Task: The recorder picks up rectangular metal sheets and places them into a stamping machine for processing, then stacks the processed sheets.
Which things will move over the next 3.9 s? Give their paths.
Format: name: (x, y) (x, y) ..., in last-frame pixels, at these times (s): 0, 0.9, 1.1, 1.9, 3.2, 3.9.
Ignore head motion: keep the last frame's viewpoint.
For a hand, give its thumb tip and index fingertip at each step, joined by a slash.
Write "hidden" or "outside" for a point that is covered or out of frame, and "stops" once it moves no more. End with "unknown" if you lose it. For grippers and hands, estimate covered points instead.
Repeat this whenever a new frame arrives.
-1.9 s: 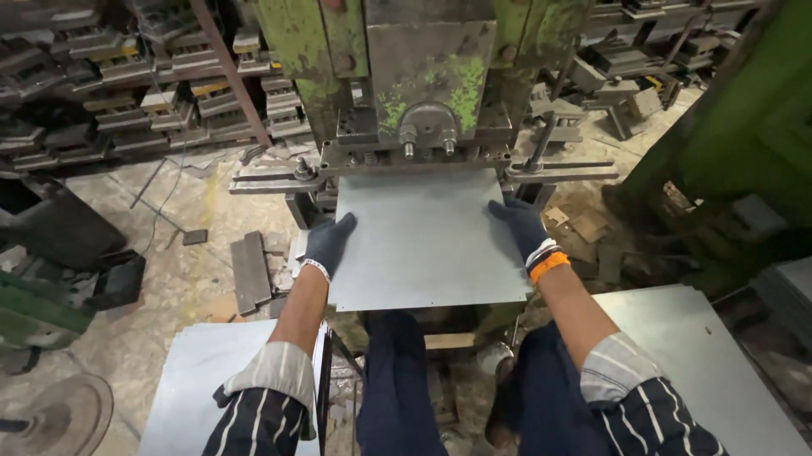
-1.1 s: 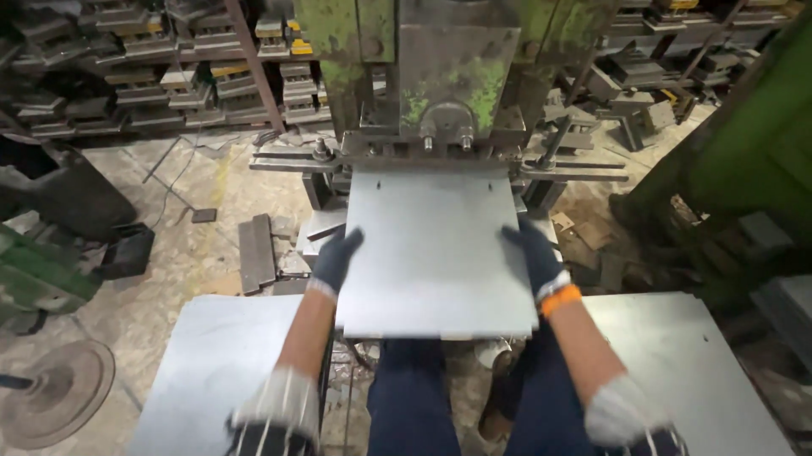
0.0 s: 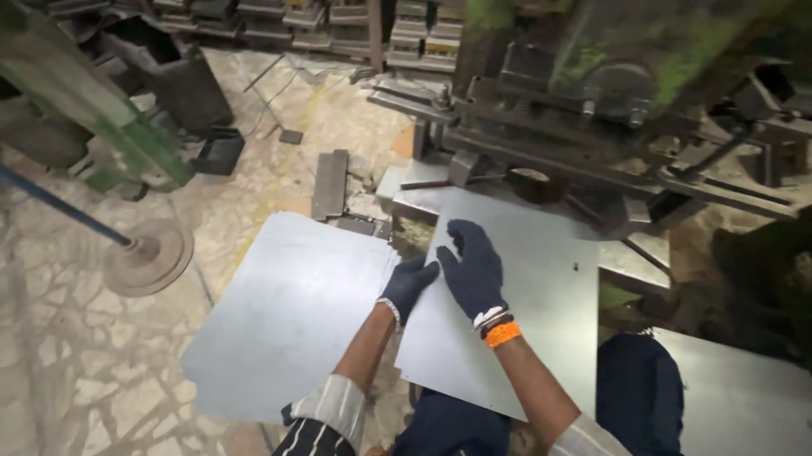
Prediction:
rectangular metal sheet: (507, 304) (491, 311) stops
rectangular metal sheet: (292, 317) (292, 312) (265, 304) (560, 237) (598, 195) (583, 189)
left hand: (444, 269)/(433, 261) (294, 309)/(267, 291) (247, 288)/(236, 277) (460, 226)/(443, 213) (490, 160)/(465, 165) (483, 159)/(460, 164)
right hand: (440, 252)/(450, 227) (357, 314)/(365, 323) (304, 276)/(327, 280) (616, 256)/(624, 250) (628, 194)/(633, 191) (617, 192)/(620, 192)

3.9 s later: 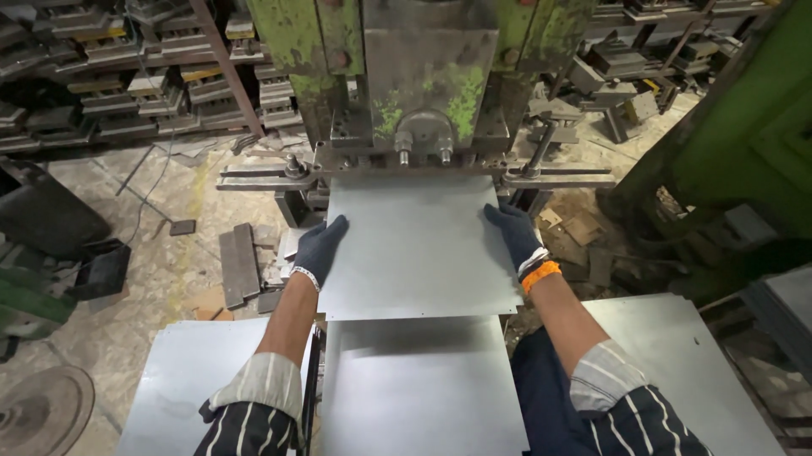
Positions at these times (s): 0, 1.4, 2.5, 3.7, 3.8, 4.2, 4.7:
rectangular metal sheet: (416, 241) (372, 387) (358, 395) stops
rectangular metal sheet: (203, 393) (203, 393) (203, 393) (253, 401) (273, 383) (404, 312) (423, 256)
left hand: (349, 218)/(335, 225) (335, 353)/(325, 341) (254, 323)/(246, 315) (195, 410)/(171, 403) (207, 417)/(208, 407) (336, 327)/(321, 316) (352, 246)/(332, 239)
right hand: (482, 208)/(487, 206) (473, 312)/(500, 319) (309, 351)/(316, 329) (291, 324)/(324, 325) (339, 314)/(355, 307) (479, 309)/(498, 277) (487, 225)/(501, 214)

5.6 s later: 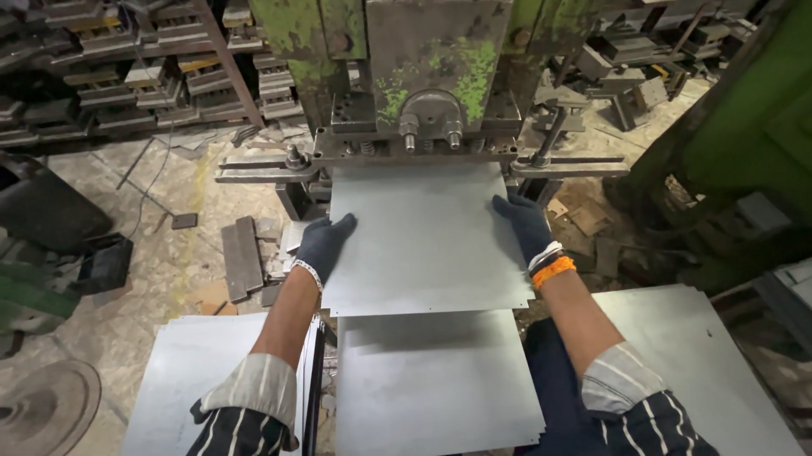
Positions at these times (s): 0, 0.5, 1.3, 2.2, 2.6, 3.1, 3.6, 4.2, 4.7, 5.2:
rectangular metal sheet: (422, 232) (420, 235) (426, 288) (424, 335) stops
rectangular metal sheet: (209, 386) (209, 386) (209, 386) (209, 386) (209, 386) (209, 386) (216, 423) (211, 431) (170, 421) (301, 335)
left hand: (364, 220)/(342, 223) (359, 217)/(336, 226) (357, 297)/(330, 274) (348, 365)/(330, 339) (221, 330)/(204, 317) (236, 425)/(199, 416) (132, 429)/(84, 424) (149, 410)/(98, 433) (69, 395)/(58, 425) (198, 339)/(180, 338)
right hand: (490, 199)/(499, 193) (487, 202)/(495, 197) (500, 270)/(509, 254) (472, 327)/(497, 313) (296, 381)/(289, 366) (286, 411)/(297, 421) (278, 436)/(298, 421) outside/(259, 419) (235, 440)/(263, 389) (385, 313)/(383, 288)

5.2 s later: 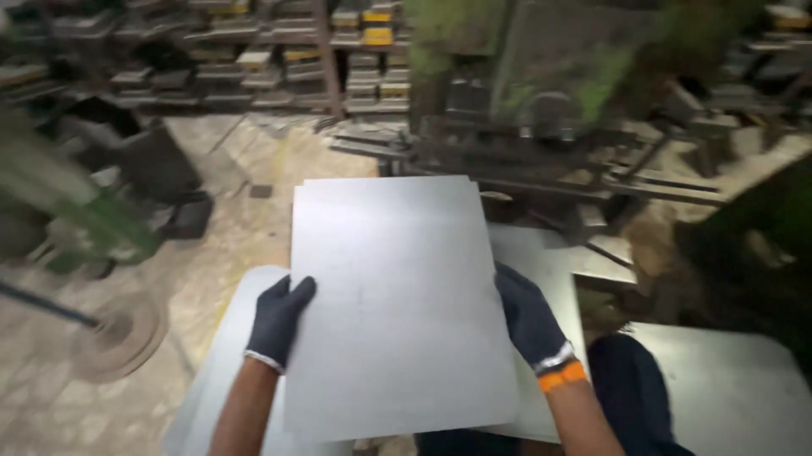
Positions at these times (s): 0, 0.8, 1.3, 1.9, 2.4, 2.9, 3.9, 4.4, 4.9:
rectangular metal sheet: (396, 301) (517, 250) (512, 233) (507, 218) (507, 222) (506, 227) (498, 226) (501, 225) (488, 333)
left hand: (320, 279)/(292, 278) (445, 238)/(429, 228) (450, 218)/(434, 213) (448, 199)/(426, 201) (452, 196)/(432, 201) (456, 196)/(431, 202) (449, 190)/(419, 196) (450, 191)/(432, 190) (419, 313)/(406, 290)
right hand: (494, 291)/(492, 269) (597, 253)/(607, 239) (581, 231)/(592, 218) (574, 211)/(582, 204) (578, 210)/(585, 206) (585, 209)/(591, 204) (570, 205)/(578, 203) (573, 203)/(579, 198) (575, 311)/(577, 296)

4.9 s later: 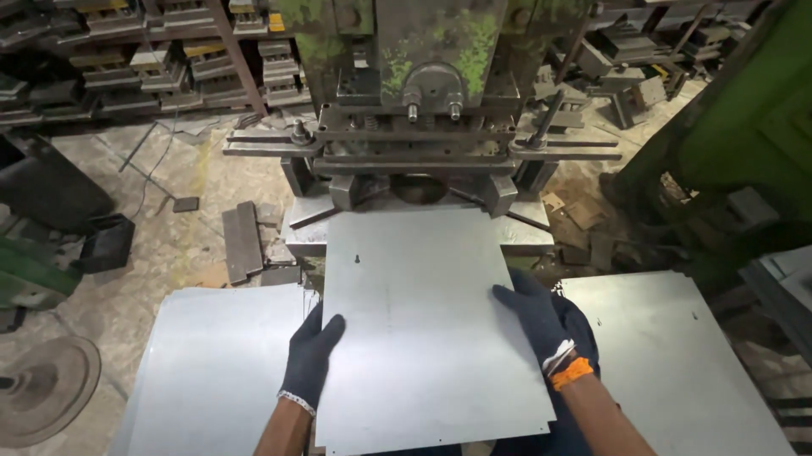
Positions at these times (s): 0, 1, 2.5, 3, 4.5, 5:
rectangular metal sheet: (425, 323) (396, 265) stops
rectangular metal sheet: (218, 374) (217, 393) (430, 234) (433, 197) (437, 203) (433, 204)
left hand: (343, 321)/(330, 297) (206, 357)/(170, 344) (361, 242)/(343, 237) (359, 183)/(350, 185) (365, 179)/(352, 182) (360, 176)/(347, 179)
right hand: (500, 290)/(504, 272) (301, 396)/(306, 395) (499, 231)/(512, 218) (494, 178)/(507, 170) (489, 172)/(496, 168) (489, 170)/(494, 166)

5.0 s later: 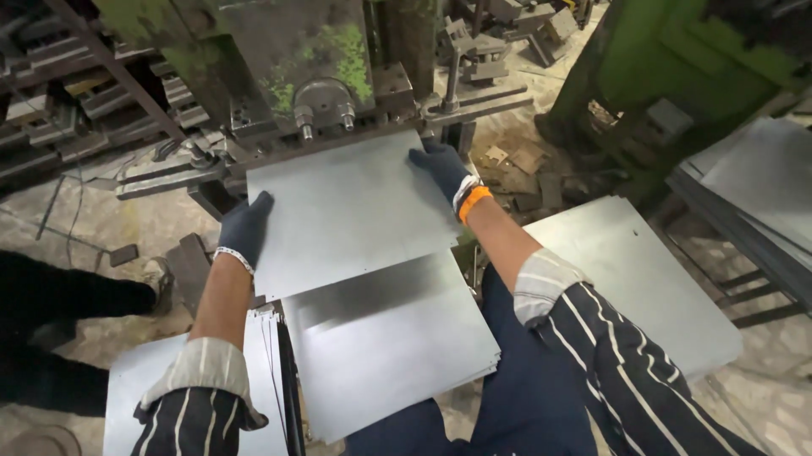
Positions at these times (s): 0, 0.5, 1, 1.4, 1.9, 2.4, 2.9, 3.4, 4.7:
rectangular metal sheet: (349, 209) (368, 247) (563, 296) (645, 285) (613, 298) (615, 294) (618, 295) (618, 297) (621, 302)
left hand: (275, 195)/(265, 200) (277, 257)/(276, 252) (508, 307)/(494, 300) (597, 318)/(569, 312) (578, 275)/(534, 264) (563, 271)/(526, 255) (553, 263)/(526, 228) (553, 265)/(535, 233) (552, 259)/(524, 238)
right hand: (406, 154)/(412, 148) (432, 201)/(437, 184) (627, 262)/(639, 253) (706, 245)/(714, 242) (633, 295)/(675, 278) (645, 293)/(682, 270) (655, 270)/(683, 265) (655, 260)/(682, 268) (620, 259)/(655, 240)

